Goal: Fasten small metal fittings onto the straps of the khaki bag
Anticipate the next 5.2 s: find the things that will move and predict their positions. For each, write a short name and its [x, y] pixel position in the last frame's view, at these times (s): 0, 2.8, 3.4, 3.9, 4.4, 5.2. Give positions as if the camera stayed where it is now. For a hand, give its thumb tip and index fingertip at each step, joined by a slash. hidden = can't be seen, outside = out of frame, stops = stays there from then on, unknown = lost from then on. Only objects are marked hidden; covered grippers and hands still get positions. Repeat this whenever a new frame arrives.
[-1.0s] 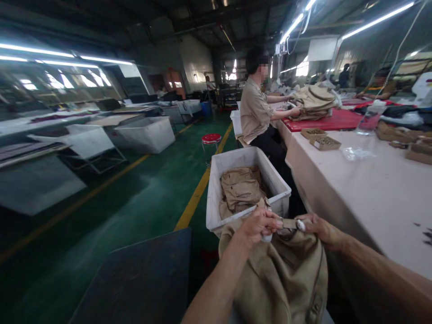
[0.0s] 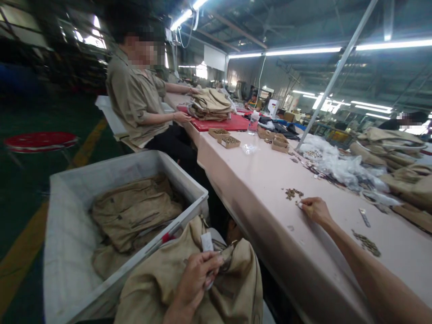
khaki bag with straps: [196, 286] [195, 321] outside [173, 302] [193, 318] [198, 321]
left hand: [221, 257]/[219, 265] [226, 276]/[224, 274] [226, 274]/[227, 271] [217, 277]/[218, 274] unknown

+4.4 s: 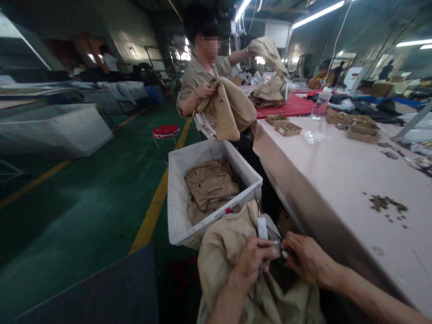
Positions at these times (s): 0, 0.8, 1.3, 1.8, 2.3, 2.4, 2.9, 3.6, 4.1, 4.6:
khaki bag with straps: [253, 274] [257, 279] [245, 261] [235, 248] [250, 270] [262, 287] [270, 293] [259, 267] [269, 261] [251, 256]
right hand: [293, 258]/[288, 254] [295, 256]/[292, 256] [295, 257]/[290, 252] [297, 260]/[286, 250] [298, 259]/[291, 254] [298, 255]/[294, 251] [303, 251]/[294, 240] [314, 260]/[304, 241] [315, 256]/[308, 242] [316, 264]/[308, 253]

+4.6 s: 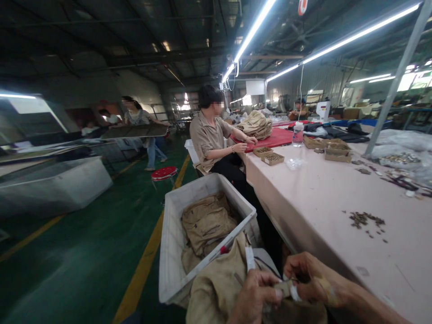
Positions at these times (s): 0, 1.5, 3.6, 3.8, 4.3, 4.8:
khaki bag with straps: [240, 297] [243, 310] outside outside outside outside
right hand: [301, 297]/[293, 287] [309, 285]/[302, 277] unknown

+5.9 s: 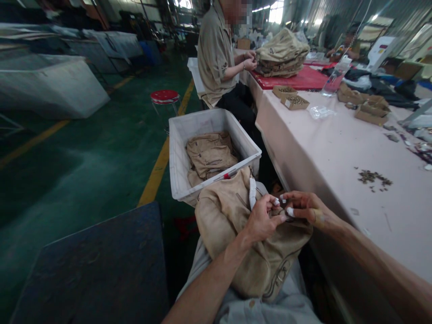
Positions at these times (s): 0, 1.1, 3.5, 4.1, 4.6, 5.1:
khaki bag with straps: [251, 236] [262, 248] [263, 226] [270, 210] [266, 210] [267, 212]
left hand: [287, 219]/[279, 207] [265, 175]/[267, 169] [293, 192]/[287, 200] [293, 182]/[286, 193] [288, 181]/[282, 191] [292, 186]/[284, 192]
right hand: [289, 213]/[281, 200] [303, 230]/[289, 213] [353, 159]/[344, 154] [372, 181]/[375, 183] [359, 175]/[366, 182] [360, 174]/[365, 180]

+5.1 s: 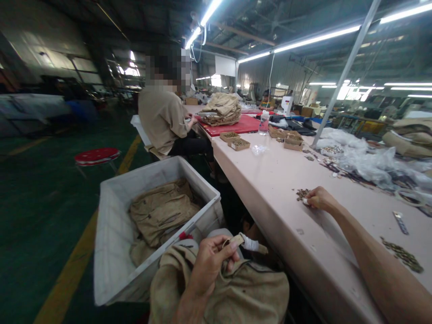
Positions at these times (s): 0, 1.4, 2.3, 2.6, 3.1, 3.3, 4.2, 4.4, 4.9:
khaki bag with straps: [219, 288] [220, 294] [217, 307] outside outside outside outside outside outside
left hand: [239, 243]/[236, 251] [240, 243]/[238, 253] [241, 248]/[240, 256] [240, 255]/[242, 258] [244, 260]/[245, 254] [245, 260]/[246, 256] [250, 270]/[251, 256] [249, 268]/[252, 259] [242, 258]/[245, 258]

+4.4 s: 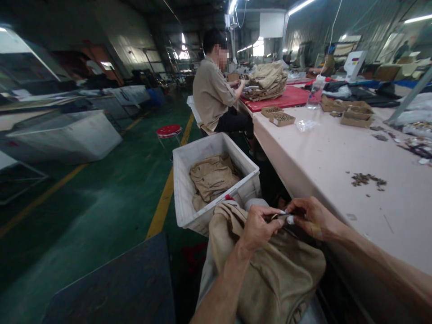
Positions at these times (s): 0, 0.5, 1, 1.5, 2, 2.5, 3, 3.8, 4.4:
khaki bag with straps: [266, 266] [263, 254] [267, 266] [263, 267] [266, 267] [266, 269] [260, 246] [250, 229] [242, 228]
left hand: [286, 223]/[288, 218] [280, 214]/[283, 215] [286, 218]/[286, 223] [284, 225]/[283, 226] [286, 232]/[286, 231] [287, 230]/[287, 232] [283, 213]/[281, 220] [275, 210]/[274, 216] [274, 216]/[271, 218]
right hand: [294, 221]/[289, 219] [292, 218]/[287, 213] [291, 222]/[285, 218] [291, 222]/[284, 216] [291, 232]/[288, 225] [292, 229]/[286, 218] [335, 180]/[331, 177] [369, 195]/[378, 195] [348, 193]/[356, 194]

